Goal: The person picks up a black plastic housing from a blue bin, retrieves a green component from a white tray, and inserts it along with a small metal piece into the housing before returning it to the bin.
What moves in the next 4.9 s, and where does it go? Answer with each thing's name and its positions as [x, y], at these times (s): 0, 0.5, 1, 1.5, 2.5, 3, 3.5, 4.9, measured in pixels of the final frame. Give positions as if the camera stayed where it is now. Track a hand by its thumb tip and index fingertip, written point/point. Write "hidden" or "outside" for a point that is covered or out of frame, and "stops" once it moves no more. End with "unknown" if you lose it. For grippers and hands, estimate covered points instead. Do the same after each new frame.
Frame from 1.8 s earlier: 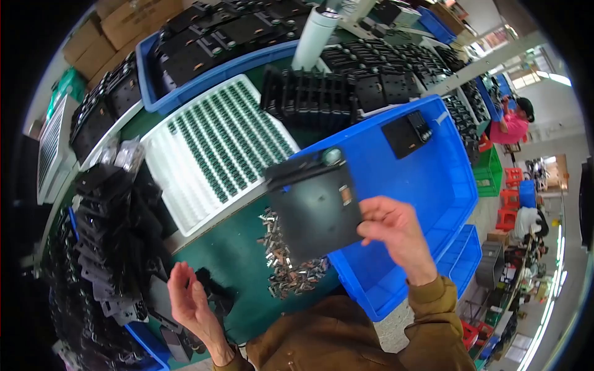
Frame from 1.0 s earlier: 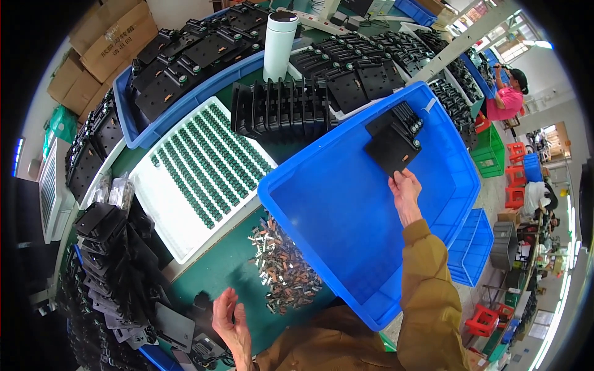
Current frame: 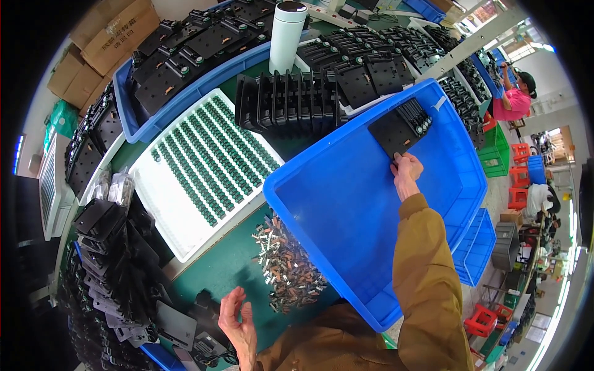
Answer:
left hand: [247, 303]/[238, 289] [248, 304]/[240, 291] [247, 306]/[240, 293] [247, 306]/[240, 293] [257, 305]/[251, 292] [249, 306]/[243, 293] [249, 308]/[244, 295] [255, 304]/[251, 292]
right hand: [395, 153]/[399, 152] [395, 152]/[400, 153] [396, 151]/[400, 152] [398, 151]/[403, 150] [410, 154]/[414, 158] [399, 151]/[403, 152] [397, 149]/[401, 152] [402, 147]/[405, 152]

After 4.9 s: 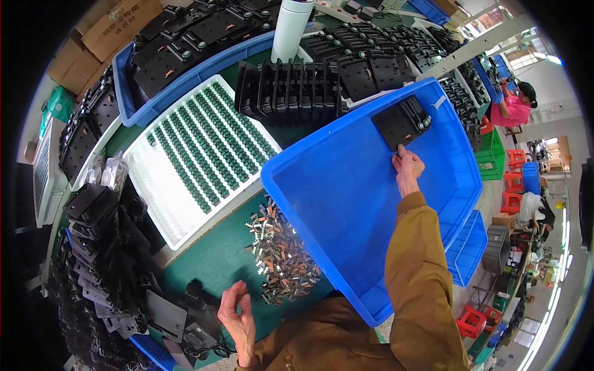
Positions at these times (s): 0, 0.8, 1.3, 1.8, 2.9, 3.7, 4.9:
black plastic housing: [337, 92] [337, 92] [337, 92] [339, 93] [366, 44] [193, 294] [224, 268]
left hand: [245, 296]/[241, 284] [239, 277]/[237, 270] [243, 281]/[241, 274] [241, 280]/[240, 272] [239, 283]/[238, 274] [215, 299]/[223, 276] [230, 280]/[211, 261]
right hand: [399, 145]/[401, 150] [270, 83]/[268, 70] [277, 55]/[273, 47] [347, 83]/[352, 85] [415, 46]/[409, 36] [253, 278]/[227, 273] [256, 257]/[248, 237]

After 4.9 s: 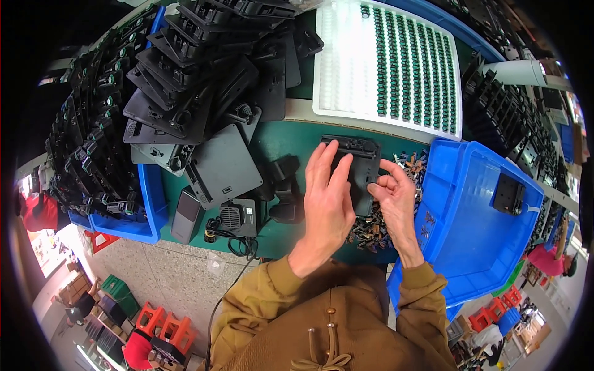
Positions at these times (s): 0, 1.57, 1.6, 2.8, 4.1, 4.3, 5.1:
black plastic housing: [353, 173] [347, 165] [347, 164] [339, 168] stops
round green component: [365, 15] hidden hidden [393, 155] [365, 148] stops
left hand: [340, 188]/[349, 157] [346, 181]/[351, 154] [347, 177]/[352, 149] [334, 249]/[343, 221] unknown
right hand: [369, 187]/[375, 164] [373, 24]/[369, 20] [373, 17]/[369, 13] [392, 158]/[393, 145] [362, 155]/[370, 144] [362, 155]/[372, 142] [368, 155]/[365, 142]

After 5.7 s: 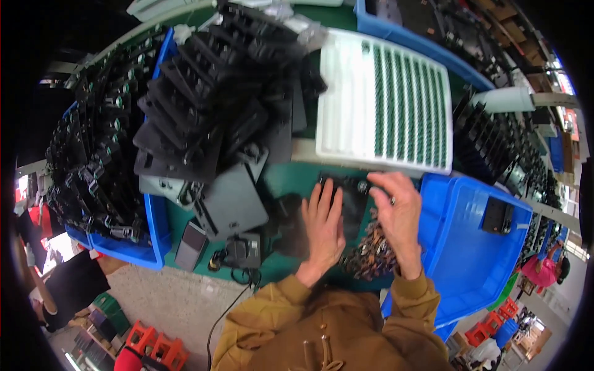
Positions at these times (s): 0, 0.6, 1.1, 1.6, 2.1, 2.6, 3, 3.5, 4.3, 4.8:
black plastic housing: [342, 206] [341, 203] [340, 203] [341, 204] [341, 204] [340, 204] [340, 205] [347, 200] [476, 242] [484, 213]
small metal piece: hidden [335, 236] [351, 228] [358, 209] [355, 209] [359, 209] [359, 208] [423, 234] [474, 257] [481, 226]
left hand: [337, 220]/[341, 189] [316, 216]/[331, 186] [327, 217]/[335, 181] [327, 218]/[335, 180] [327, 218]/[335, 180] [327, 213]/[336, 181] [326, 213]/[335, 182] [334, 238]/[346, 225] [328, 253]/[342, 248] [323, 248]/[334, 243]
right hand: [375, 193]/[373, 179] [344, 248]/[339, 238] [356, 233]/[356, 226] [361, 215]/[364, 207] [358, 212]/[362, 207] [359, 217]/[363, 209] [371, 197]/[372, 178] [375, 194]/[370, 177] [487, 253]/[494, 248] [494, 229]/[500, 223]

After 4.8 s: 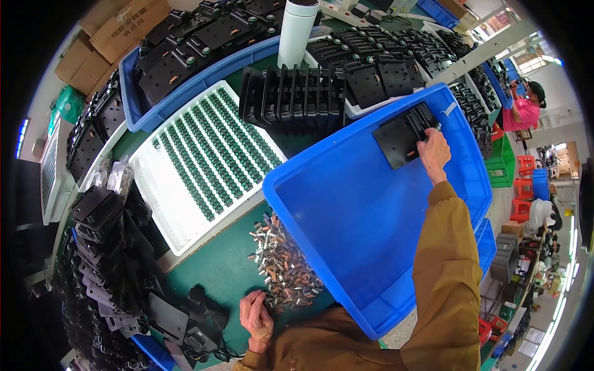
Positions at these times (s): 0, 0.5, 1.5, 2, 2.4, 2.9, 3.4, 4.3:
round green component: [233, 242] [233, 242] [233, 242] [424, 139] hidden hidden hidden hidden
left hand: [259, 303]/[262, 295] [262, 302]/[264, 293] [264, 299]/[266, 291] [261, 300]/[263, 291] [261, 300]/[263, 291] [273, 297]/[272, 289] [277, 296]/[271, 288] [282, 293]/[277, 286]
right hand: [424, 143]/[427, 132] [422, 139]/[426, 126] [380, 185]/[391, 179] [390, 158]/[395, 159] [389, 160]/[392, 160] [330, 184]/[326, 160] [228, 287]/[220, 277] [114, 186]/[107, 184]

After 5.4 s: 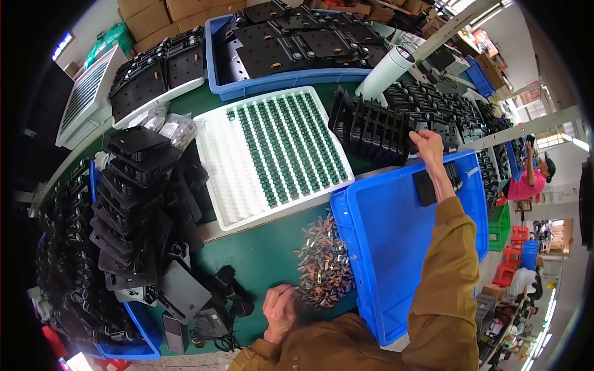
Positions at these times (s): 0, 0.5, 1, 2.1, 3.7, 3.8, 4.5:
black plastic housing: [406, 138] [422, 134] [324, 239] [273, 257] [277, 257] [277, 254] [274, 253]
round green component: [231, 116] [231, 116] [231, 116] [231, 116] [249, 109] [262, 177] [284, 227]
left hand: [288, 296]/[292, 290] [287, 296]/[292, 290] [287, 297]/[289, 290] [287, 286]/[283, 262] [291, 272]/[285, 252] [287, 271]/[282, 253] [286, 269]/[281, 251]
right hand: [411, 133]/[414, 142] [437, 130]/[440, 132] [364, 229]/[363, 204] [297, 248]/[296, 237] [247, 116]/[245, 109] [260, 184]/[256, 171] [286, 233]/[285, 222]

